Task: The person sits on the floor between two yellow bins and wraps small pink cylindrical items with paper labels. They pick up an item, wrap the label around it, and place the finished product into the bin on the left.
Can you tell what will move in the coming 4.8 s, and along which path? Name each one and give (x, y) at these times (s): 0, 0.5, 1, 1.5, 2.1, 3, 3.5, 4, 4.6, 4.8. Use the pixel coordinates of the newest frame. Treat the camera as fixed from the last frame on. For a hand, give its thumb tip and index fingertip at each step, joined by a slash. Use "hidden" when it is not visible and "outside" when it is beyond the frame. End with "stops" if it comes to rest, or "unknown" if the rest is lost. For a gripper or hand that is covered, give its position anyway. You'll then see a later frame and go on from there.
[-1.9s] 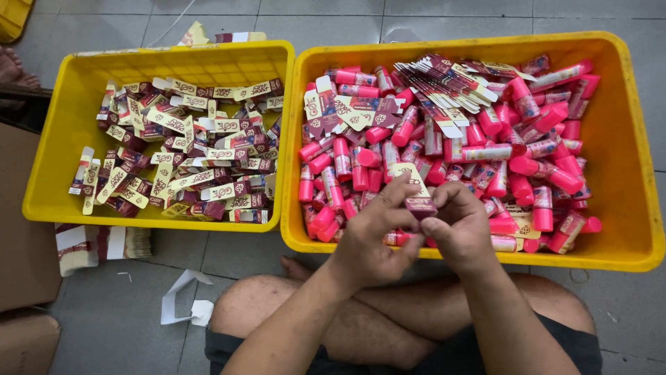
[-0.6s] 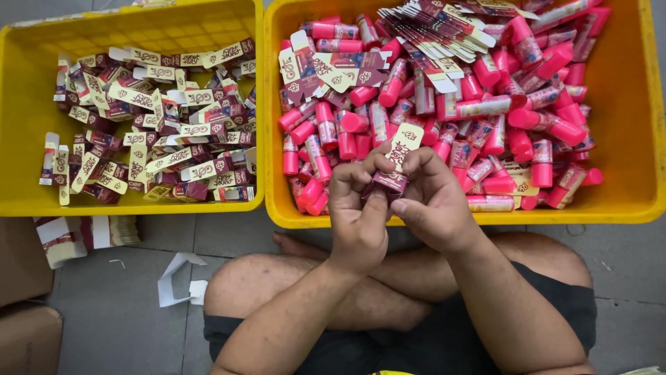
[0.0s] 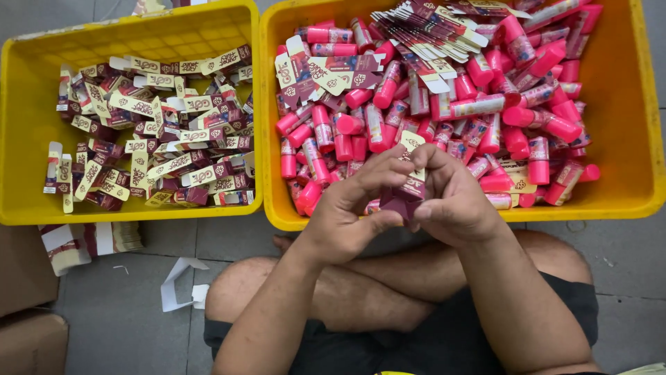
cream and maroon paper carton: (407, 177) (414, 156) (404, 165) (156, 110) (165, 119) stops
cream and maroon paper carton: (293, 73) (293, 73) (293, 73) (293, 73) (286, 62) (404, 206) (416, 183) (423, 198) (402, 193) (389, 179)
left hand: (407, 222)/(406, 179) (398, 196)/(395, 175) (412, 214)/(402, 181) (206, 143)/(182, 116) (249, 143)/(232, 113) (407, 234)/(397, 169) (417, 213)/(409, 167) (423, 219)/(427, 204) (408, 201)/(415, 205) (397, 194)/(404, 190)
right hand: (420, 215)/(424, 164) (410, 209)/(427, 172) (420, 202)/(429, 157) (404, 133)/(411, 116) (299, 95)/(308, 61) (415, 252)/(414, 169) (413, 212)/(427, 155) (449, 228)/(434, 200) (420, 215)/(423, 198) (407, 202)/(427, 184)

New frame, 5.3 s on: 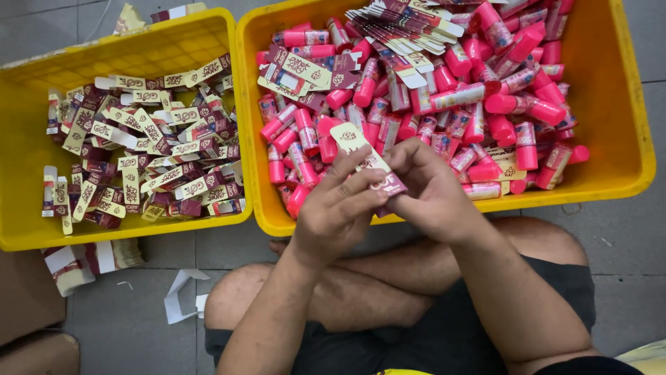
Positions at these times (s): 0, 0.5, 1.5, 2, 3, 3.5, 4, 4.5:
cream and maroon paper carton: (367, 167) (378, 171) (232, 161) stops
cream and maroon paper carton: (314, 70) (314, 70) (291, 108) (385, 181) (392, 185) (381, 177) (387, 176) (396, 179)
left hand: (382, 195)/(389, 196) (376, 189)/(383, 195) (272, 182)/(266, 108) (399, 216)/(385, 174) (391, 195)/(402, 192) (387, 192)/(400, 178) (395, 202)/(406, 197) (403, 211)/(413, 206)
right hand: (391, 199)/(398, 167) (404, 215)/(398, 158) (327, 110)/(319, 107) (399, 235)/(403, 147) (405, 191)/(415, 181) (397, 198)/(413, 176) (408, 213)/(416, 164) (423, 224)/(422, 165)

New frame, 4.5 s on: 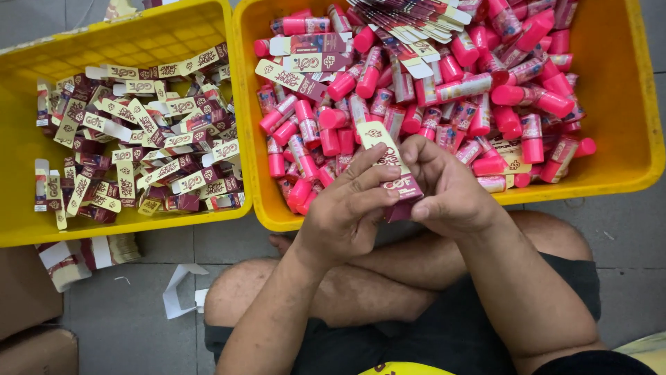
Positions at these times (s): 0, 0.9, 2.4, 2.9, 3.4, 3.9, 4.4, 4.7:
cream and maroon paper carton: (388, 169) (388, 160) (201, 165) stops
cream and maroon paper carton: (312, 54) (312, 54) (319, 52) (356, 175) (373, 186) (403, 189) (403, 192) (402, 195)
left hand: (392, 201)/(401, 197) (387, 201)/(382, 188) (247, 151)/(231, 123) (362, 199)/(369, 183) (366, 201)/(401, 196) (410, 243)/(402, 193) (387, 220)/(389, 172) (401, 227)/(393, 170)
right hand: (412, 215)/(413, 155) (404, 204)/(404, 154) (334, 54)/(325, 38) (357, 179)/(348, 173) (414, 211)/(384, 134) (389, 225)/(385, 167) (408, 241)/(403, 164) (406, 217)/(408, 170)

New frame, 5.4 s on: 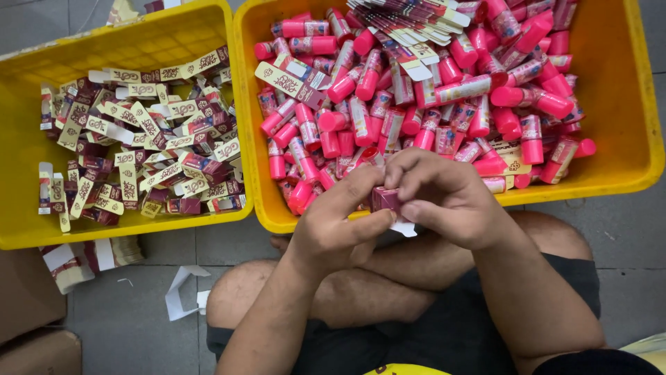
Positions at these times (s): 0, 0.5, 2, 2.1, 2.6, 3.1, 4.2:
cream and maroon paper carton: (390, 204) (374, 173) (370, 170) (333, 157) (198, 137) (224, 159) (224, 159)
cream and maroon paper carton: (293, 80) (293, 80) (293, 80) (293, 80) (291, 76) (315, 105) (407, 187)
left hand: (390, 217)/(397, 220) (383, 193)/(388, 198) (379, 213)/(370, 186) (345, 195)/(331, 162) (219, 143)/(201, 118) (326, 141)/(291, 104) (397, 214)/(392, 168)
right hand: (409, 208)/(404, 196) (386, 199)/(405, 160) (399, 210)/(385, 147) (378, 198)/(368, 142) (314, 89)/(320, 67) (358, 113)/(338, 91) (398, 215)/(404, 180)

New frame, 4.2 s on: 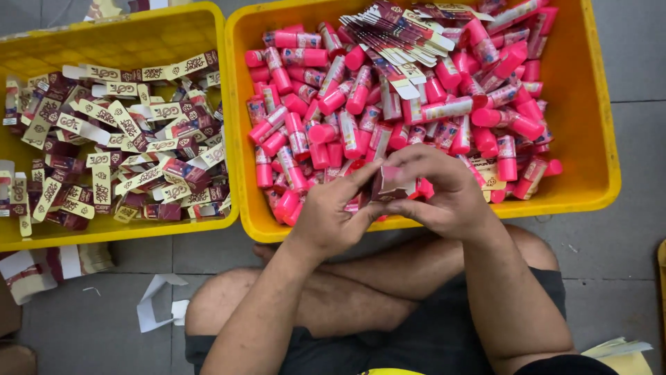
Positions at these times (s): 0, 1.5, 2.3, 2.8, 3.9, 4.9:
cream and maroon paper carton: (393, 183) (375, 182) (364, 167) (372, 181) (319, 162) (171, 157)
left hand: (383, 209)/(380, 166) (379, 186)/(381, 187) (379, 190)/(392, 196) (381, 197)/(390, 203) (352, 199)/(345, 180) (213, 154)/(183, 130)
right hand: (385, 209)/(391, 176) (379, 201)/(386, 190) (392, 208)/(387, 167) (407, 226)/(400, 171) (363, 190)/(357, 140) (414, 68)/(414, 67)

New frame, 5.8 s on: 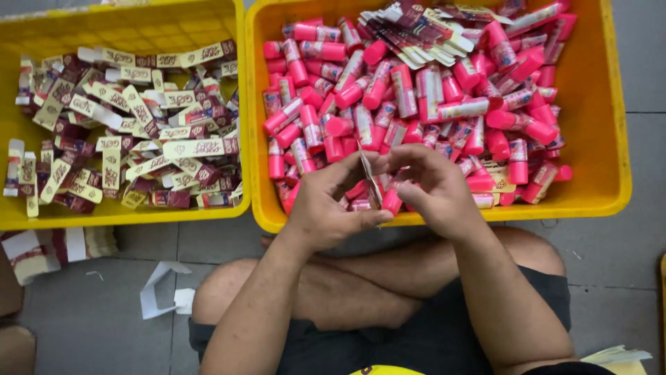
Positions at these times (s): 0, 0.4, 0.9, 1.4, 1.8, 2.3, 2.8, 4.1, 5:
cream and maroon paper carton: (369, 179) (396, 181) (403, 190) (385, 181) (373, 167) (387, 176) (399, 176) (202, 138) (202, 138)
cream and maroon paper carton: (473, 15) (473, 15) (473, 15) (473, 15) (473, 15) (473, 15) (473, 15) (458, 29) (397, 211)
left hand: (390, 225)/(378, 157) (391, 212)/(385, 160) (396, 208)/(404, 190) (386, 192)/(391, 189) (381, 182)/(394, 171) (389, 195)/(399, 183) (404, 215)/(398, 180) (303, 159)/(294, 130) (399, 244)/(397, 159)
right hand: (395, 193)/(394, 154) (390, 203)/(391, 162) (407, 212)/(403, 191) (414, 202)/(405, 194) (389, 184)/(407, 169) (415, 218)/(404, 167) (411, 217)/(411, 165) (468, 33)/(470, 35) (399, 188)/(387, 198)

